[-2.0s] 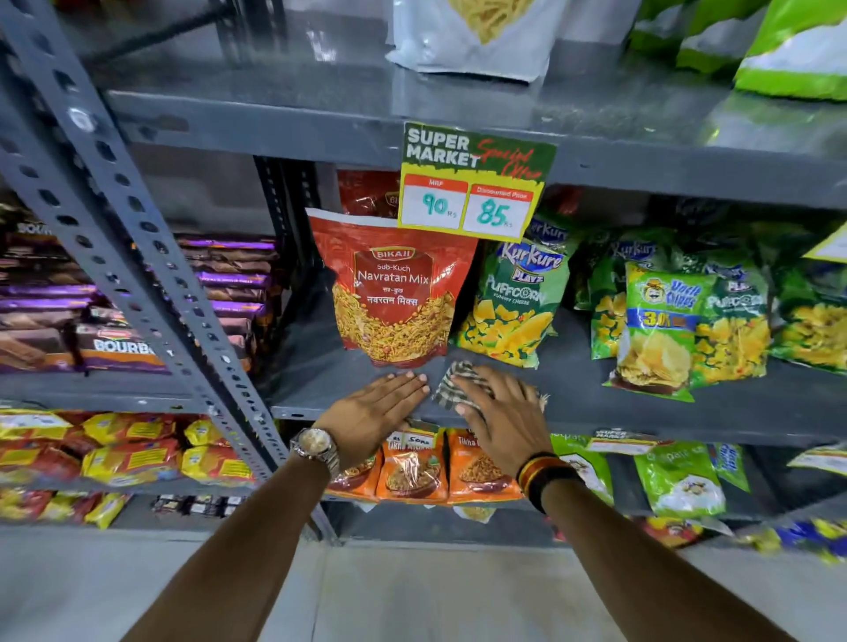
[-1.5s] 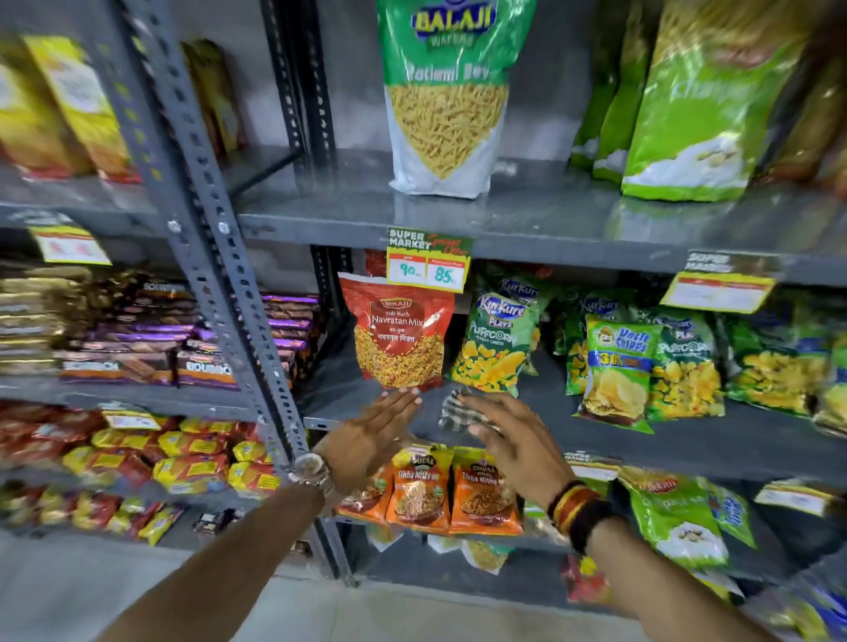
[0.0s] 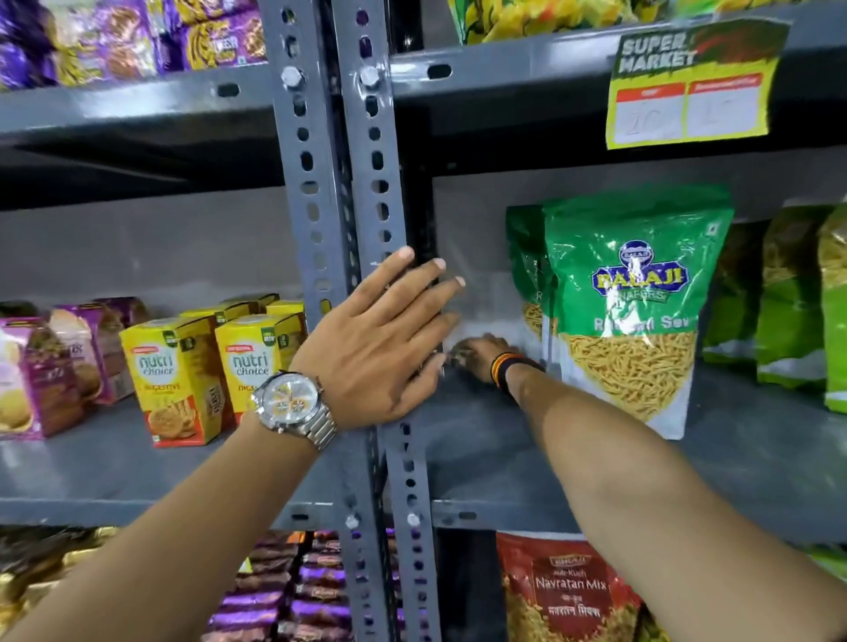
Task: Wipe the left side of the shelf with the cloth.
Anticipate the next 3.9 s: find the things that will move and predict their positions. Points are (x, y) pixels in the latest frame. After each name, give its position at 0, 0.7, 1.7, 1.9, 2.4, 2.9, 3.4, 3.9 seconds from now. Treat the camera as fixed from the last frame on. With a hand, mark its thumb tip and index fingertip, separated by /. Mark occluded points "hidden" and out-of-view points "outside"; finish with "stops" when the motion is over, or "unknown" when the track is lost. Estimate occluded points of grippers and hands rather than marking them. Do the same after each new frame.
checkered cloth: (457, 359) (447, 366) (459, 364) (460, 367) (461, 354) (465, 425) (466, 454) (440, 467)
right hand: (453, 361)/(453, 353) (438, 371)/(441, 368) (464, 364)/(450, 353) (464, 372)/(450, 359) (483, 353)/(457, 352) (486, 425)/(456, 420) (488, 447)/(460, 438) (455, 463)/(424, 457)

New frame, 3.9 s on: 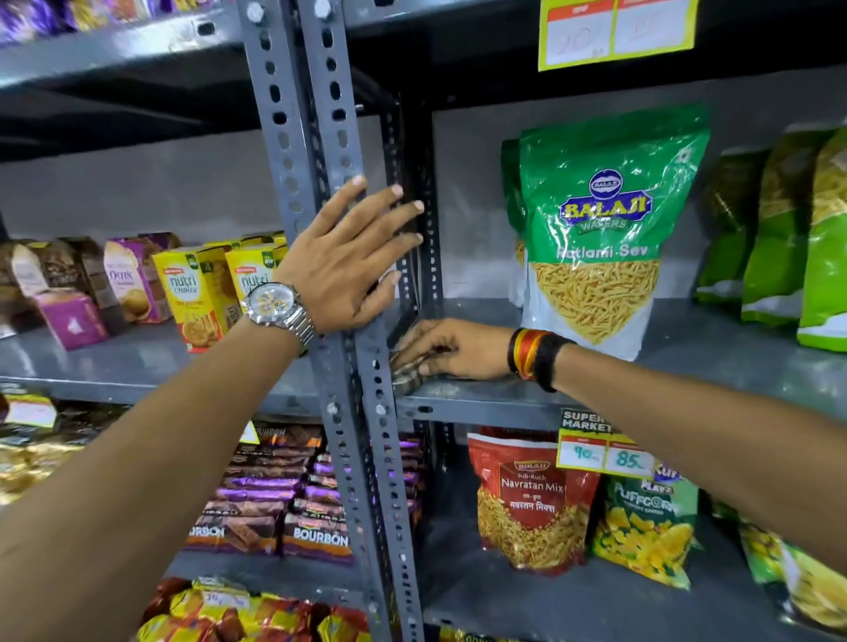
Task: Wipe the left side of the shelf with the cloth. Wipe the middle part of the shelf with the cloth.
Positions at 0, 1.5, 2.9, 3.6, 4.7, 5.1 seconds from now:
checkered cloth: (409, 373) (530, 324) (634, 380) (661, 363) (607, 373) (609, 393)
left hand: (397, 261)/(408, 222) (400, 265)/(410, 223) (563, 420)/(537, 361) stops
right hand: (421, 370)/(396, 364) (557, 331)/(530, 315) (664, 378)/(630, 370) (684, 366)/(648, 359) (622, 367)/(593, 360) (634, 389)/(601, 382)

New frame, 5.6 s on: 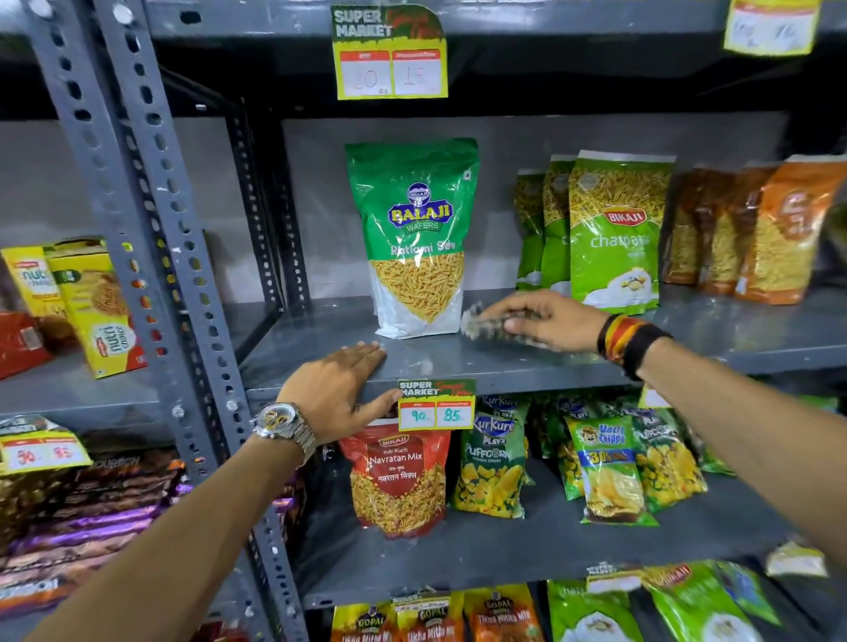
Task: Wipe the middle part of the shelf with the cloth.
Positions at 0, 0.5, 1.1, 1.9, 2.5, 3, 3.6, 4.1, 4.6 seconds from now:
checkered cloth: (487, 327) (537, 361) (505, 284) (473, 306) (468, 300) (506, 311) (539, 291) (473, 289) (509, 319)
left hand: (398, 392)/(383, 348) (456, 386)/(436, 344) (485, 377)/(475, 337) (480, 379)/(473, 335) (483, 377)/(473, 337) (482, 380)/(475, 337) (488, 379)/(482, 335) (507, 377)/(500, 332) (505, 379)/(504, 331)
right hand: (506, 326)/(483, 319) (559, 351)/(535, 350) (517, 284)/(499, 280) (479, 308)/(461, 305) (481, 301)/(459, 296) (525, 310)/(499, 305) (557, 291)/(531, 283) (478, 293)/(470, 290) (527, 320)/(503, 313)

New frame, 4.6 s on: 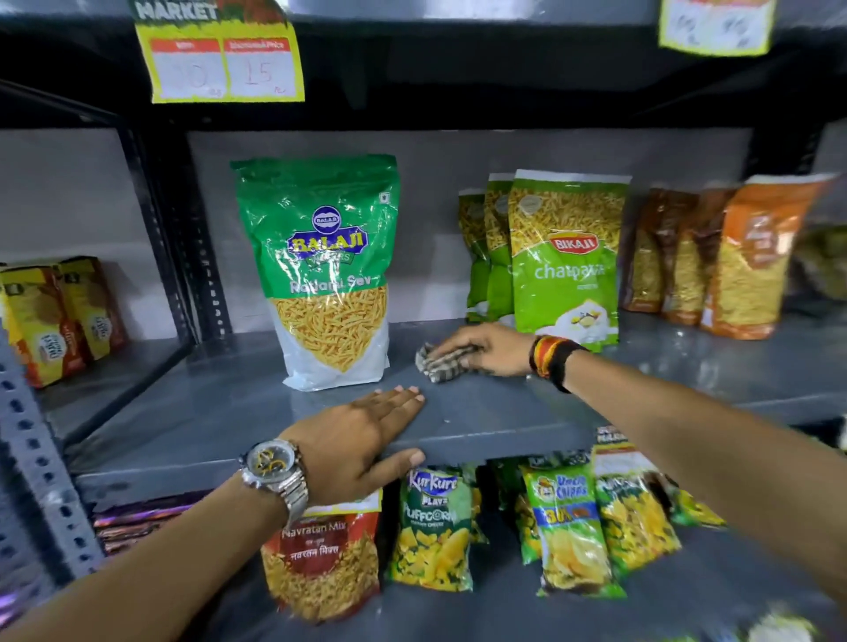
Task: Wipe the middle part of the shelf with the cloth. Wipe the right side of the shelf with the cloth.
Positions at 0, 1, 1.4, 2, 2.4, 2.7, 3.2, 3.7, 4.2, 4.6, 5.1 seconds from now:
checkered cloth: (443, 363) (569, 377) (530, 379) (614, 396) (592, 340) (583, 347) (567, 328) (596, 357) (625, 355) (653, 368) (531, 338)
left hand: (419, 450)/(425, 385) (540, 433)/(500, 378) (542, 451)/(499, 379) (544, 454)/(498, 380) (609, 442)/(555, 372) (609, 441)/(551, 374) (615, 439)/(553, 372) (610, 441)/(556, 372) (607, 441)/(556, 372) (618, 441)/(554, 373) (554, 441)/(492, 375)
right hand: (464, 363)/(436, 355) (589, 375)/(560, 366) (549, 379)/(520, 372) (634, 394)/(604, 391) (623, 345)/(588, 338) (599, 360)/(575, 349) (585, 340)/(563, 327) (606, 357)/(582, 351) (640, 352)/(616, 343) (672, 365)/(644, 358) (553, 338)/(526, 330)

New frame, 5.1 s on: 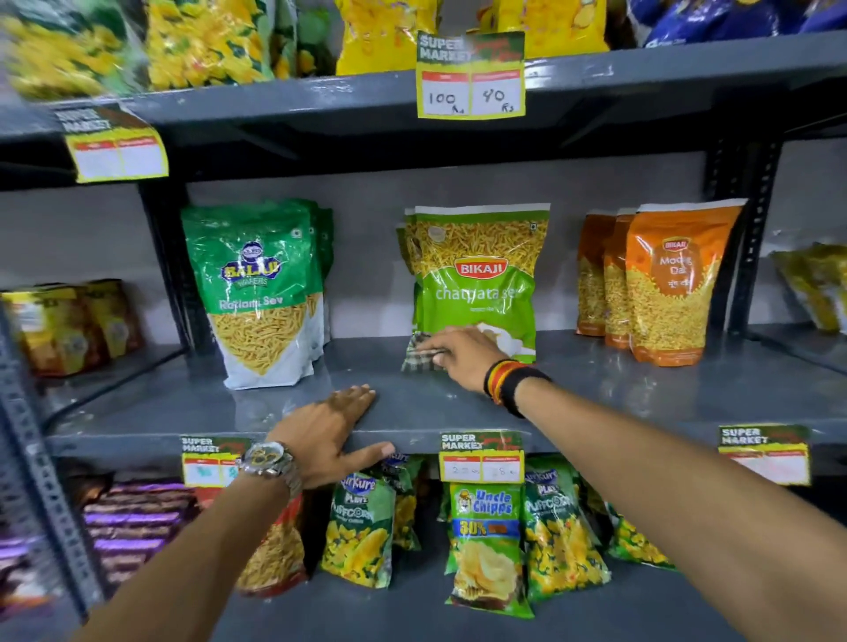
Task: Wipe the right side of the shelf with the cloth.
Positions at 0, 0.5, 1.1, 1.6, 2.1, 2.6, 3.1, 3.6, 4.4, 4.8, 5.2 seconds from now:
checkered cloth: (421, 355) (440, 424) (564, 383) (587, 334) (528, 322) (551, 349) (566, 355) (583, 372) (676, 339) (665, 372) (711, 372)
left hand: (389, 443)/(374, 385) (387, 446)/(372, 386) (493, 447)/(471, 383) (544, 438)/(521, 383) (544, 438)/(524, 377) (546, 441)/(525, 383) (548, 437)/(527, 380) (545, 438)/(523, 382) (595, 438)/(561, 378) (660, 433)/(625, 376) (681, 432)/(626, 376)
right hand: (440, 355)/(420, 347) (461, 424)/(440, 413) (584, 382)/(559, 375) (604, 333)/(582, 325) (538, 327)/(534, 318) (570, 349)/(547, 346) (587, 354)/(562, 351) (609, 376)/(582, 368) (705, 339)/(676, 335) (686, 372)/(660, 367) (738, 370)/(707, 364)

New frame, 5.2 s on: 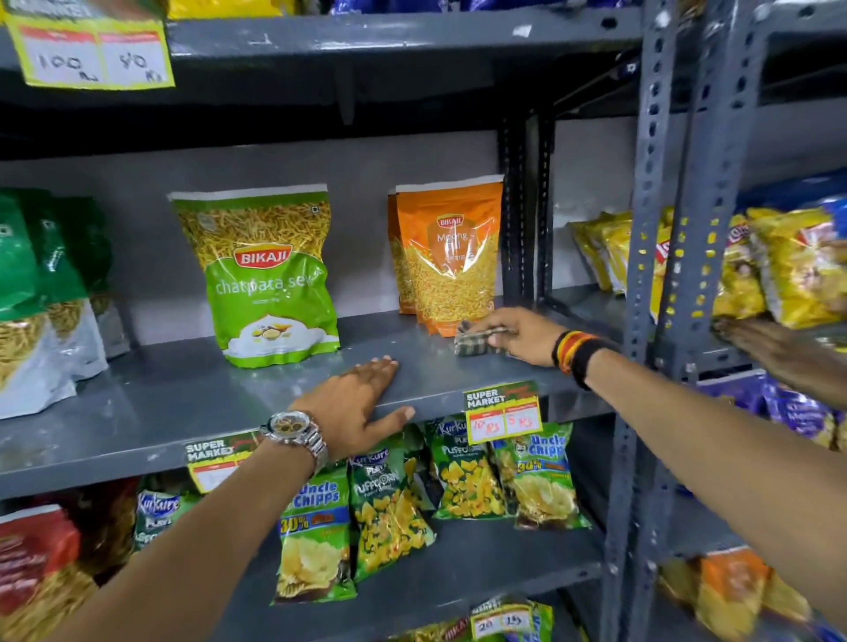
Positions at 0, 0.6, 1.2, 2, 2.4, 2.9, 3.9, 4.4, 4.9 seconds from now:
checkered cloth: (472, 342) (442, 343) (519, 305) (522, 295) (521, 279) (503, 299) (487, 334) (480, 347) (495, 353)
left hand: (414, 406)/(396, 355) (412, 410)/(392, 355) (485, 399)/(451, 346) (486, 394)/(457, 343) (480, 393)/(462, 336) (483, 394)/(465, 338) (402, 412)/(389, 356) stops
right hand: (492, 337)/(470, 335) (462, 339)/(437, 338) (544, 307)/(516, 306) (548, 297)/(521, 293) (529, 287)/(529, 279) (508, 302)/(503, 295) (506, 332)/(481, 326) (498, 351)/(473, 342) (518, 356)/(493, 346)

